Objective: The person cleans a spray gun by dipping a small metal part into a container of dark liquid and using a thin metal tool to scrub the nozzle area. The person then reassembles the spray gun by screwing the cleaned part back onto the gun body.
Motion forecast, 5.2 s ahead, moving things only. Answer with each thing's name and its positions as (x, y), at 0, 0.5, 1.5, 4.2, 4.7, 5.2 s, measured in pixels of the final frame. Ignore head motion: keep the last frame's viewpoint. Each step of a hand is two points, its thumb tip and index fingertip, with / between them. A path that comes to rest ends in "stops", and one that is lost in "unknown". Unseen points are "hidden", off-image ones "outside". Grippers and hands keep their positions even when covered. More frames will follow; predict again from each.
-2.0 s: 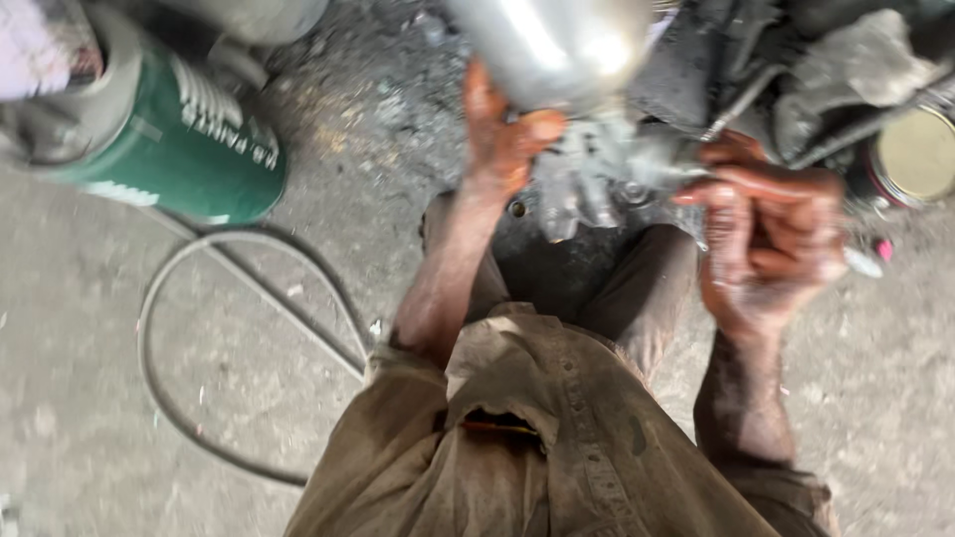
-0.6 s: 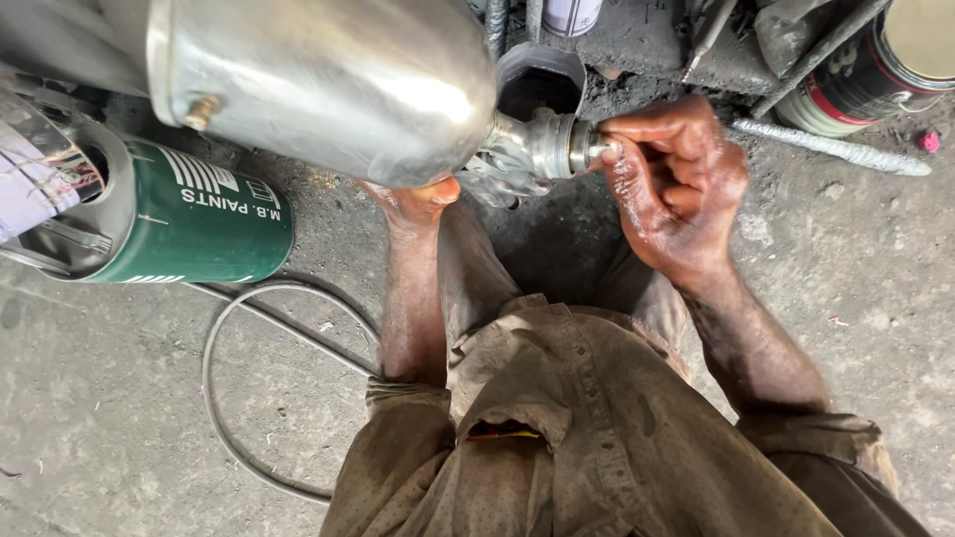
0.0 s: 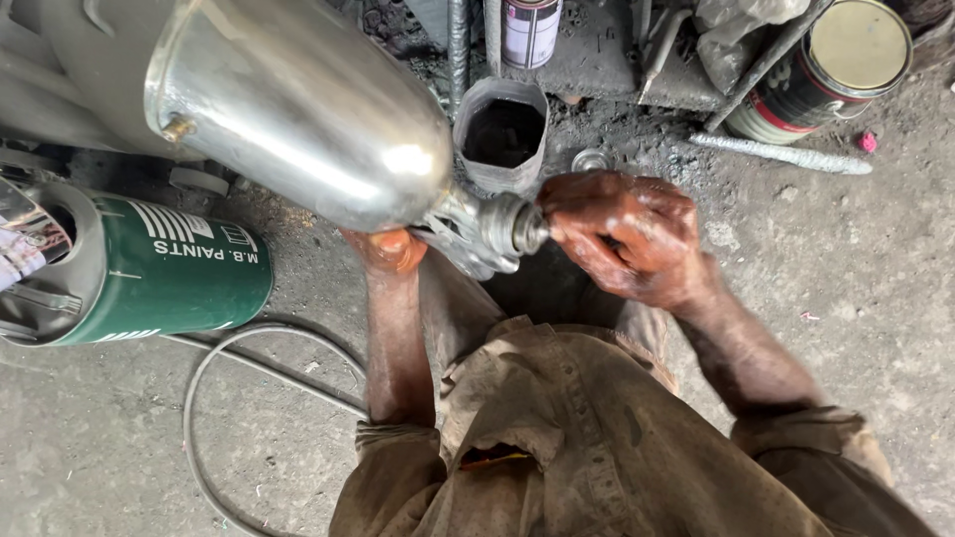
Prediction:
silver spray gun with metal cup: (406, 176) (444, 169) (471, 180) hidden hidden (475, 170)
left hand: (399, 216)/(335, 137) (412, 229)/(355, 144) (437, 248)/(415, 137) unknown
right hand: (555, 244)/(553, 217) (574, 231)/(578, 214) (603, 238)/(599, 232) (606, 170)/(660, 159) (585, 158)/(631, 163) (549, 158)/(553, 148)

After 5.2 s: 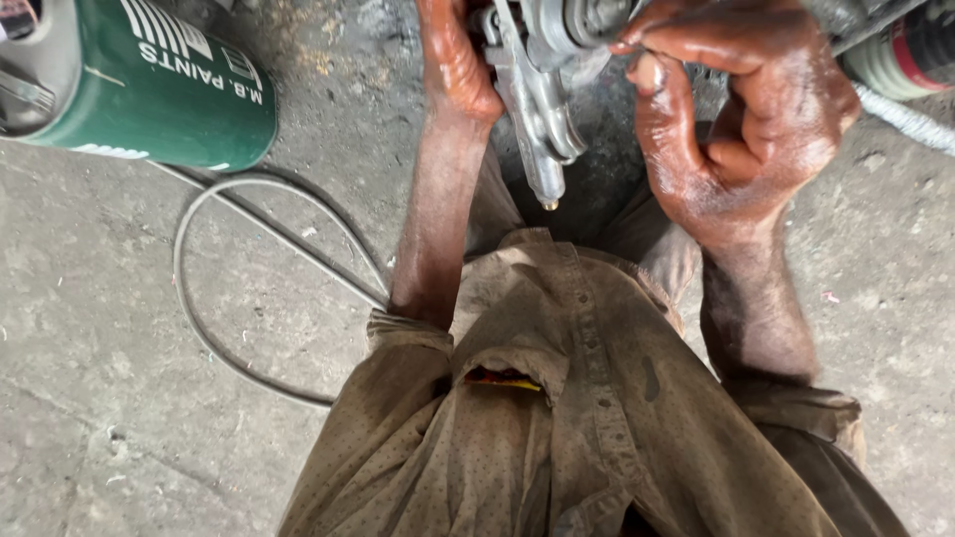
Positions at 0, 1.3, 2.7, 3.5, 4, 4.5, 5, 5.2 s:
silver spray gun with metal cup: (534, 45) (524, 11) outside outside outside outside outside outside
right hand: (654, 39)/(665, 25) (700, 1)/outside outside outside outside outside outside outside

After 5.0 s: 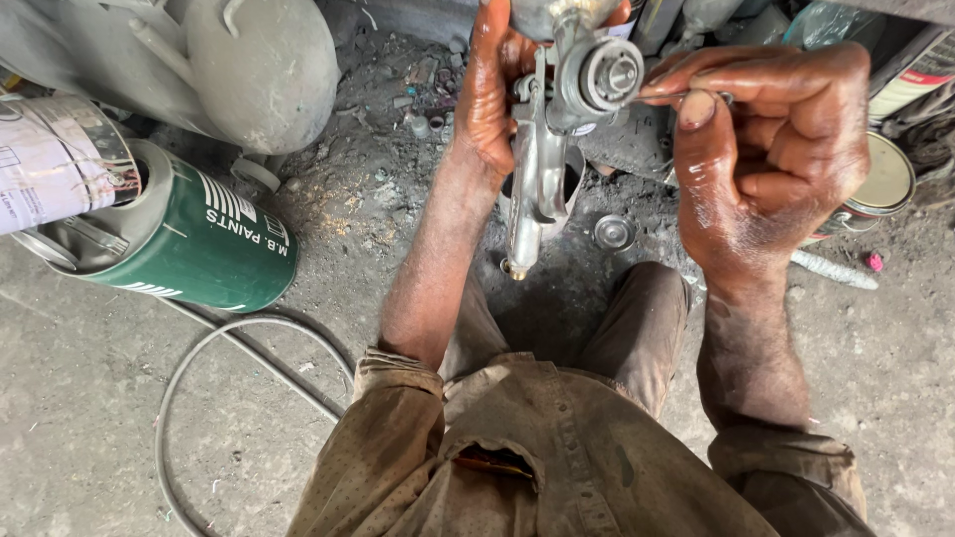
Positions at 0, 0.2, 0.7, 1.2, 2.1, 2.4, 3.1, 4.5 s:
silver spray gun with metal cup: (564, 63) (565, 69) (560, 69) (559, 59) (574, 82) (560, 94) (486, 116) (452, 212)
thin metal cleaning pin: (664, 95) (663, 94) (647, 109) (662, 133) (667, 165) (668, 168) (617, 188) (593, 256)
left hand: (490, 39)/(559, 37) (488, 31)/(562, 29) (480, 31)/(532, 52) (484, 30)/outside (516, 62)/(541, 16) (508, 89)/(523, 31) (454, 179)/(427, 77) (481, 230)/(410, 152)
right hand: (704, 98)/(732, 88) (694, 95)/(724, 86) (676, 121)/(695, 120) (700, 131)/(711, 125) (701, 201)/(700, 184) (697, 176)/(689, 160) (664, 199)/(665, 184) (625, 236)/(599, 238)

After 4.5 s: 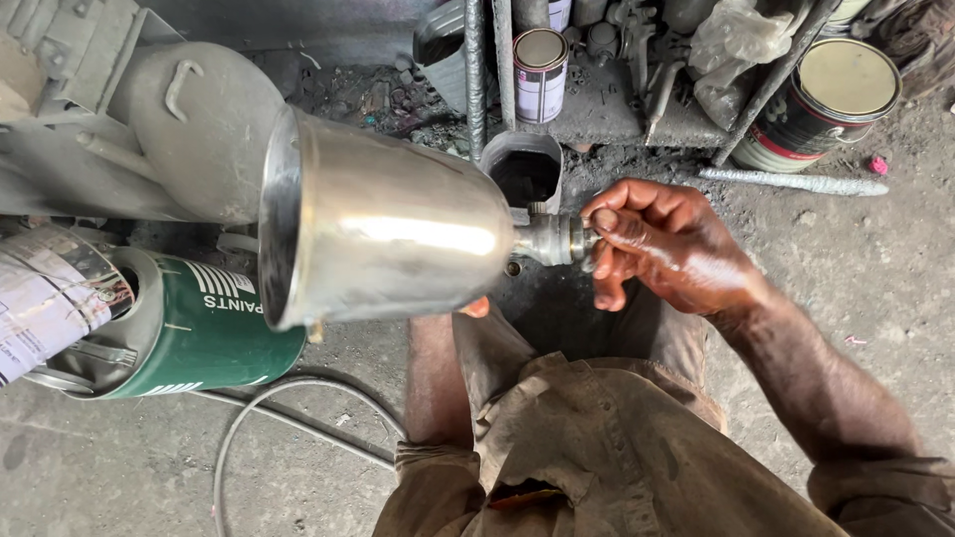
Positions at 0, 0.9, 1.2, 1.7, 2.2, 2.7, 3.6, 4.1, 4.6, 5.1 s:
silver spray gun with metal cup: (440, 236) (402, 359) (424, 401) (402, 403) (378, 416) (392, 292) (414, 233) (449, 183) (470, 185) (480, 186)
thin metal cleaning pin: (591, 243) (588, 351) (594, 364) (591, 377) (582, 377) (558, 323) (578, 227) (552, 190) (568, 190) (585, 192)
left hand: (473, 244)/(382, 189) (461, 303)/(362, 268) (432, 436)/(306, 439) (430, 442)/(312, 459) (439, 394)/(342, 402) (451, 292)/(387, 285) (454, 262)/(411, 262) (397, 206)/(426, 166) (402, 194)/(437, 150) (412, 193)/(454, 153)
right hand: (617, 215)/(592, 223) (615, 334)/(593, 303) (617, 339)/(599, 316) (617, 363)/(583, 318) (623, 373)/(585, 329) (590, 315)/(566, 285) (595, 240)/(577, 207) (573, 190)/(570, 184) (598, 189)/(597, 175) (608, 189)/(598, 185)

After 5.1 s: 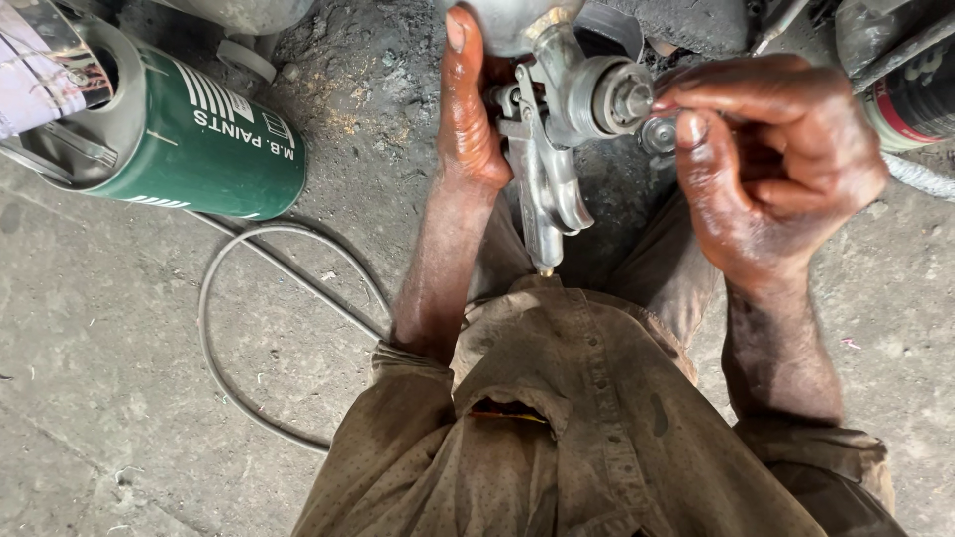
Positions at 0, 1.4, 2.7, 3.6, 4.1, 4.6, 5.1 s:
silver spray gun with metal cup: (534, 63) (562, 35) (546, 19) (571, 53) (559, 43) stops
thin metal cleaning pin: (666, 110) (677, 116) (712, 123) (690, 124) (680, 120) (685, 131) (668, 143)
left hand: (452, 49)/(515, 8) (494, 20)/outside (472, 14)/outside (482, 24)/outside (480, 36)/outside (502, 66)/outside (508, 69)/outside
right hand: (698, 115)/(686, 105) (696, 129)/(709, 105) (766, 135)/(779, 83) (735, 127)/(764, 101) (705, 128)/(731, 103) (709, 155)/(726, 142) (675, 172)/(695, 165)

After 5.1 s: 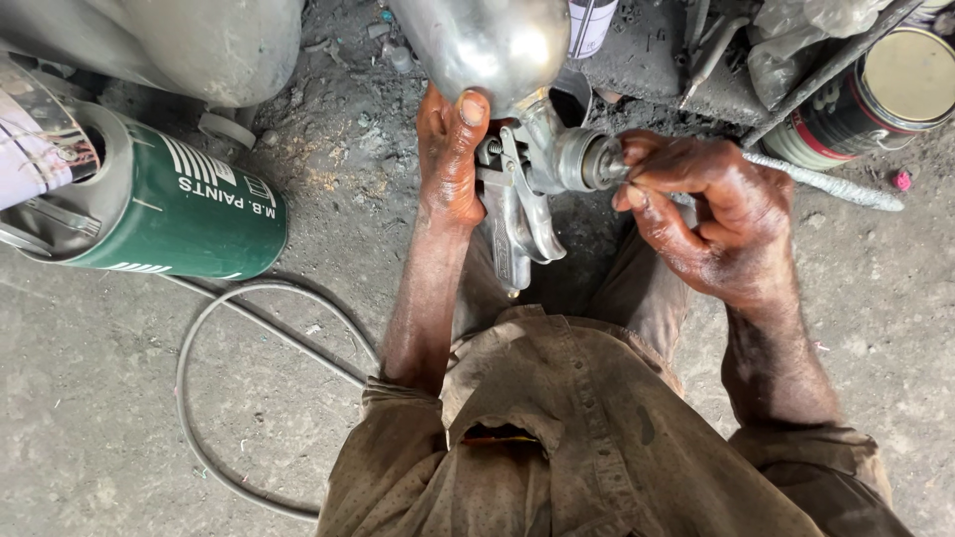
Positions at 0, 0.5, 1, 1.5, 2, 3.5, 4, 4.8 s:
silver spray gun with metal cup: (515, 101) (512, 85) (465, 79) (510, 93) (515, 94) (477, 115) (455, 138) (435, 136)
thin metal cleaning pin: (624, 173) (632, 167) (799, 105) (639, 193) (633, 193) (619, 204) (601, 229) (585, 242)
left hand: (476, 121)/(474, 61) (478, 119)/(473, 47) (401, 89)/(416, 61) (439, 118)/(476, 51) (434, 119)/(487, 55) (493, 149)/(436, 105) (486, 156)/(433, 101) (475, 168)/(428, 97)
right hand: (633, 197)/(649, 189) (659, 169)/(671, 157) (850, 127)/(857, 96) (695, 199)/(696, 172) (673, 209)/(682, 183) (653, 212)/(673, 199) (632, 238)/(650, 226) (604, 246)/(629, 233)

